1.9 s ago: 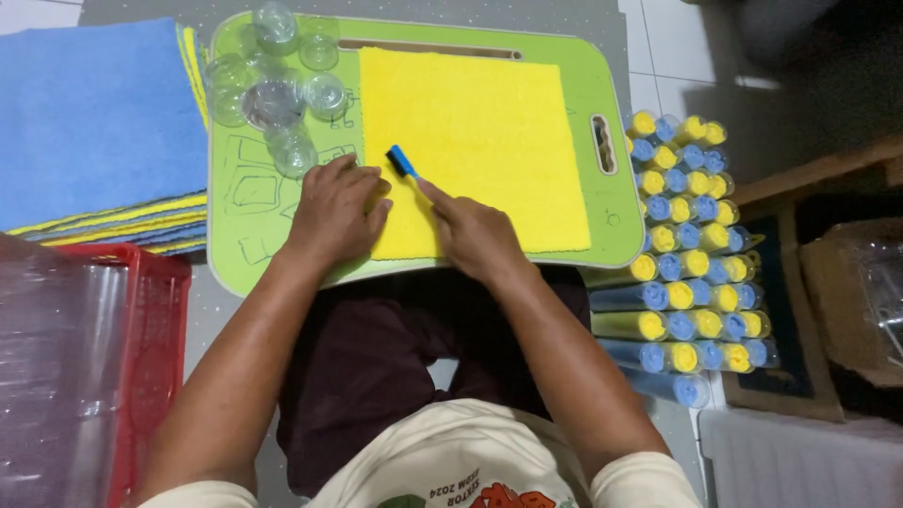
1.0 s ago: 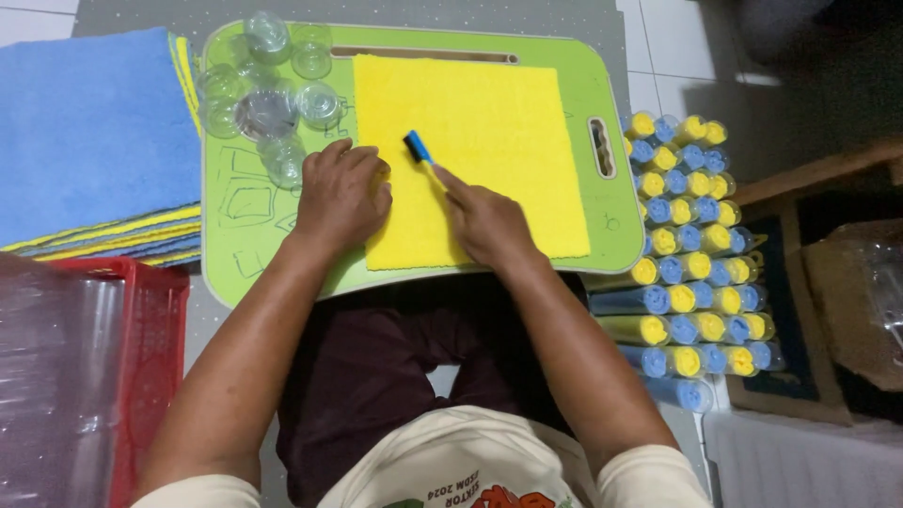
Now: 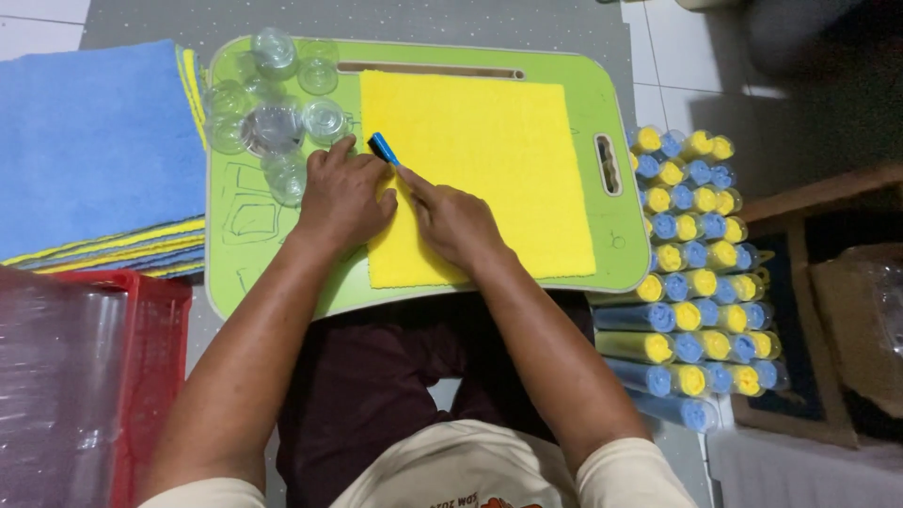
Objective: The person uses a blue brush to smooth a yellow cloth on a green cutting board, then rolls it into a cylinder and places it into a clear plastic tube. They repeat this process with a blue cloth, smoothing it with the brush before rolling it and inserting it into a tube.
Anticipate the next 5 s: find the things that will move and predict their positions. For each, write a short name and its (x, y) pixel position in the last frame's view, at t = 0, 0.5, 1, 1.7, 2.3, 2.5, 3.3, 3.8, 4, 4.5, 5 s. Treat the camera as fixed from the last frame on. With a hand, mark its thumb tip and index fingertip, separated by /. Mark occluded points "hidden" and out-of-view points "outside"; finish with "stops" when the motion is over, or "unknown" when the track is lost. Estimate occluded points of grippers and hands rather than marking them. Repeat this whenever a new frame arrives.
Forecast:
blue brush: (402, 171) (615, 192) (405, 162) (493, 147) (553, 154) (581, 141) (590, 145) (411, 105) (503, 109) (609, 168) (613, 219)
left hand: (389, 195)/(386, 176) (389, 195)/(386, 181) (386, 182)/(380, 165) (381, 164)/(375, 146) (380, 168)/(372, 151) (381, 166)/(376, 140) (384, 155)/(378, 131) (376, 129)/(371, 109) (377, 130)/(372, 108) (394, 150)/(398, 123) (401, 310)/(395, 273)
right hand: (416, 201)/(397, 171) (619, 213)/(614, 184) (419, 187)/(399, 159) (507, 182)/(498, 144) (558, 180)/(548, 149) (586, 164)/(585, 130) (596, 165)/(592, 130) (424, 127)/(409, 103) (514, 139)/(502, 112) (616, 192)/(614, 160) (614, 240)/(620, 214)

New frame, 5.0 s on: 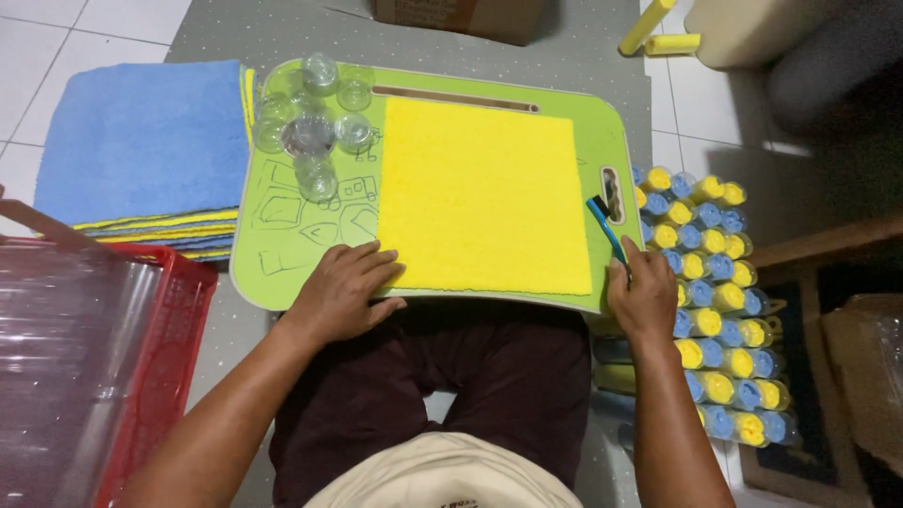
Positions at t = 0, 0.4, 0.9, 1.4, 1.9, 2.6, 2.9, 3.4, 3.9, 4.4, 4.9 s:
yellow cloth: (483, 196) (479, 210) (487, 182) (483, 174) (479, 177) (503, 209) (508, 202) (524, 200) stops
left hand: (402, 303)/(401, 269) (398, 302)/(395, 291) (402, 199)/(391, 204) (399, 122)/(398, 116) (406, 121)/(409, 116) (512, 134)/(517, 114) (537, 161)/(521, 132) (563, 170)/(551, 135) (469, 194)/(466, 165) outside outside
right hand: (615, 264)/(623, 239) (569, 314)/(565, 299) (607, 220)/(603, 207) (569, 139)/(566, 130) (565, 151)/(567, 143) (551, 281)/(552, 252) (528, 276)/(533, 257) (493, 272)/(500, 237) (457, 255)/(452, 231) (182, 391)/(158, 370) (72, 388)/(56, 337)

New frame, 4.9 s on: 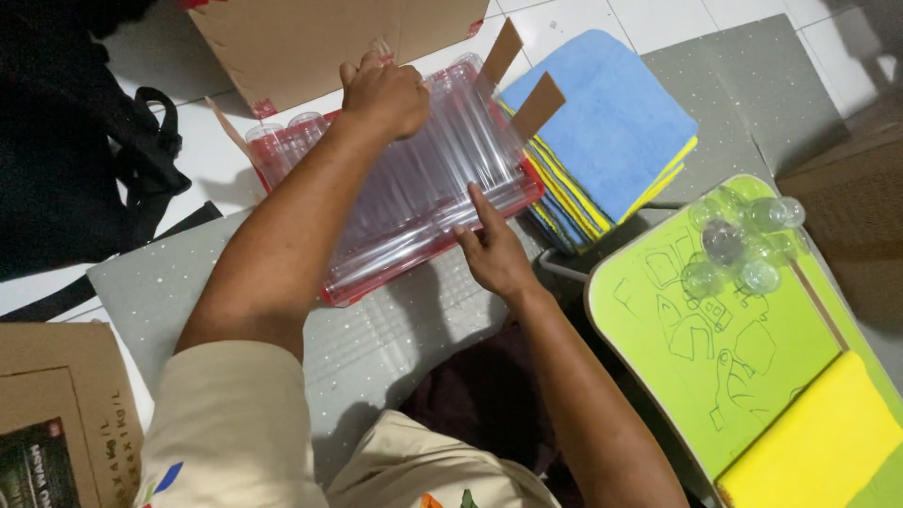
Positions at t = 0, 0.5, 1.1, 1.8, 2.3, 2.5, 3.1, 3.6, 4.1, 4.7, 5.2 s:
yellow cloth: (825, 444) (825, 444) (825, 444) (825, 444) (779, 457) (785, 457) (814, 455) (814, 441) (836, 448) (830, 447) (814, 440)
clear plastic tube: (381, 73) (431, 62) (710, 367) (745, 362) stops
left hand: (423, 81)/(417, 91) (457, 65)/(443, 53) (784, 357)/(778, 305) (738, 468)/(779, 461) (678, 482)/(699, 482) (704, 494)/(706, 484) (821, 452)/(787, 425) (817, 418)/(776, 397) (814, 418)/(791, 388) (818, 487)/(810, 461) (806, 471)/(801, 452)
right hand: (455, 225)/(471, 183) (468, 246)/(484, 196) (636, 405)/(685, 388) outside/(744, 507) outside outside outside/(848, 503) (856, 478)/(829, 490) (798, 453)/(795, 430) (856, 462)/(870, 447) (829, 419)/(837, 411)

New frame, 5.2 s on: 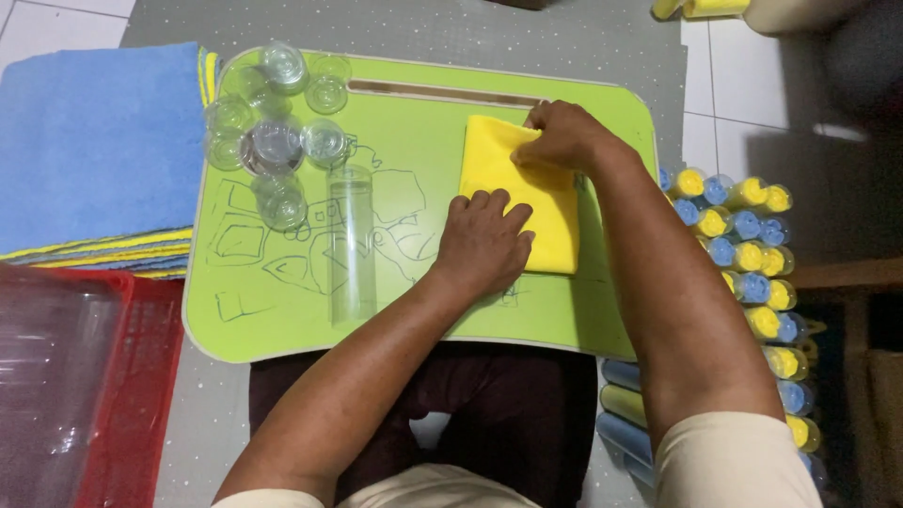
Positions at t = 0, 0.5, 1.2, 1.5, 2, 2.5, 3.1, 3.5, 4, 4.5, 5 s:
yellow cloth: (521, 195) (522, 226) (522, 232) (524, 235) (523, 230) (524, 223) (525, 215) (518, 218) (506, 215) (515, 213) (509, 206)
left hand: (526, 234)/(522, 216) (489, 208)/(516, 154) (477, 220)/(475, 219) (487, 245)/(479, 237) (496, 262)/(479, 252) (478, 233)/(493, 228) (503, 240)/(487, 234) (503, 237)/(488, 219) (496, 228)/(485, 216) (494, 224)/(492, 217) (509, 226)/(495, 211)
right hand: (520, 162)/(529, 141) (539, 231)/(527, 214) (550, 259)/(545, 245) (546, 253)/(545, 247) (541, 271)/(545, 254) (556, 239)/(545, 239) (501, 264)/(510, 238) (514, 243)/(519, 232) (522, 217)/(519, 208) (524, 213)/(525, 209) (506, 230)/(516, 204)

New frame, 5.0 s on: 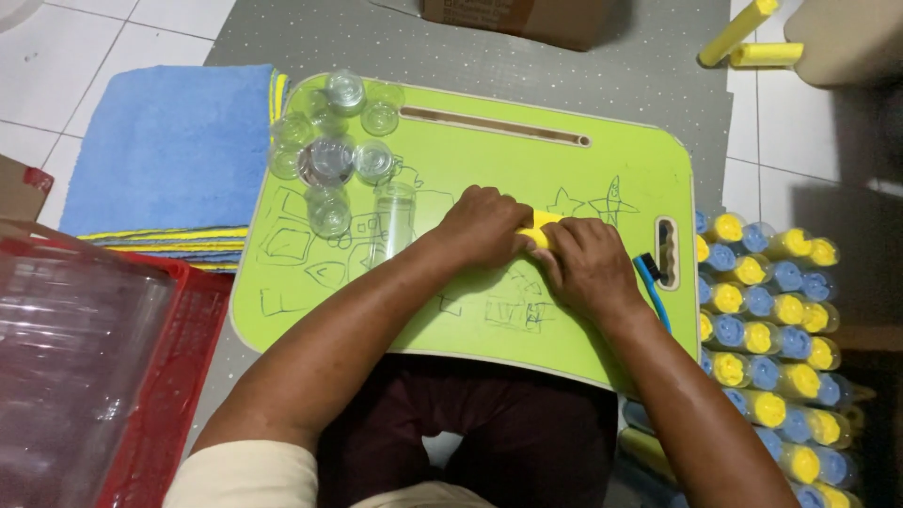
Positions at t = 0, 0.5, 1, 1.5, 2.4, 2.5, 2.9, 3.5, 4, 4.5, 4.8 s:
yellow cloth: (539, 230) (531, 225) (530, 225) (521, 253) (428, 384) (442, 377) (466, 378) (455, 375) (459, 365) (465, 352) (451, 329)
clear plastic tube: (394, 230) (394, 230) (394, 230) (394, 230) (417, 249) (420, 246) (426, 236) (406, 236) (425, 246) (422, 249) (415, 257)
left hand: (537, 249)/(525, 234) (524, 229)/(516, 218) (525, 223)/(514, 224) (507, 261)/(515, 238) (433, 277)/(379, 225) (436, 280)/(393, 235) (436, 292)/(385, 232) (426, 283)/(389, 238) (468, 321)/(409, 256) (467, 317)/(411, 252) (457, 315)/(414, 257)
right hand: (534, 252)/(546, 229) (542, 222)/(543, 221) (543, 218)/(539, 212) (521, 268)/(529, 234) (426, 398)/(425, 365) (439, 390)/(440, 356) (462, 369)/(469, 337) (455, 374)/(456, 348) (457, 355)/(494, 322) (490, 373)/(508, 342) (475, 358)/(502, 335)

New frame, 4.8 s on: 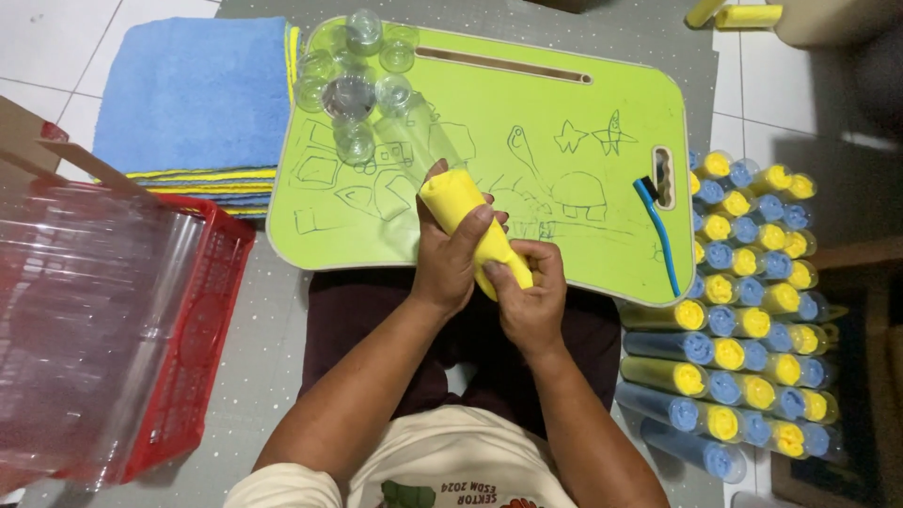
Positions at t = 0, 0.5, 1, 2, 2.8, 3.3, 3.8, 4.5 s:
yellow cloth: (477, 234) (476, 224) (484, 220) (482, 217) (483, 200) (505, 213) (509, 182) (509, 179)
clear plastic tube: (442, 172) (453, 183) (458, 183) (466, 190) (482, 195) (506, 213) (510, 182) (509, 179)
left hand: (487, 209)/(442, 170) (497, 217)/(463, 190) (490, 192)/(474, 186) (499, 211)/(487, 197) (516, 222)/(500, 207) (502, 200)/(538, 216) (362, 126)/(324, 119) (361, 121)/(342, 105)
right hand: (498, 264)/(521, 244) (499, 280)/(523, 253) (506, 277)/(540, 266) (514, 277)/(543, 263) (505, 289)/(494, 253) (511, 276)/(525, 257) (505, 179)/(537, 119) (503, 190)/(549, 119)

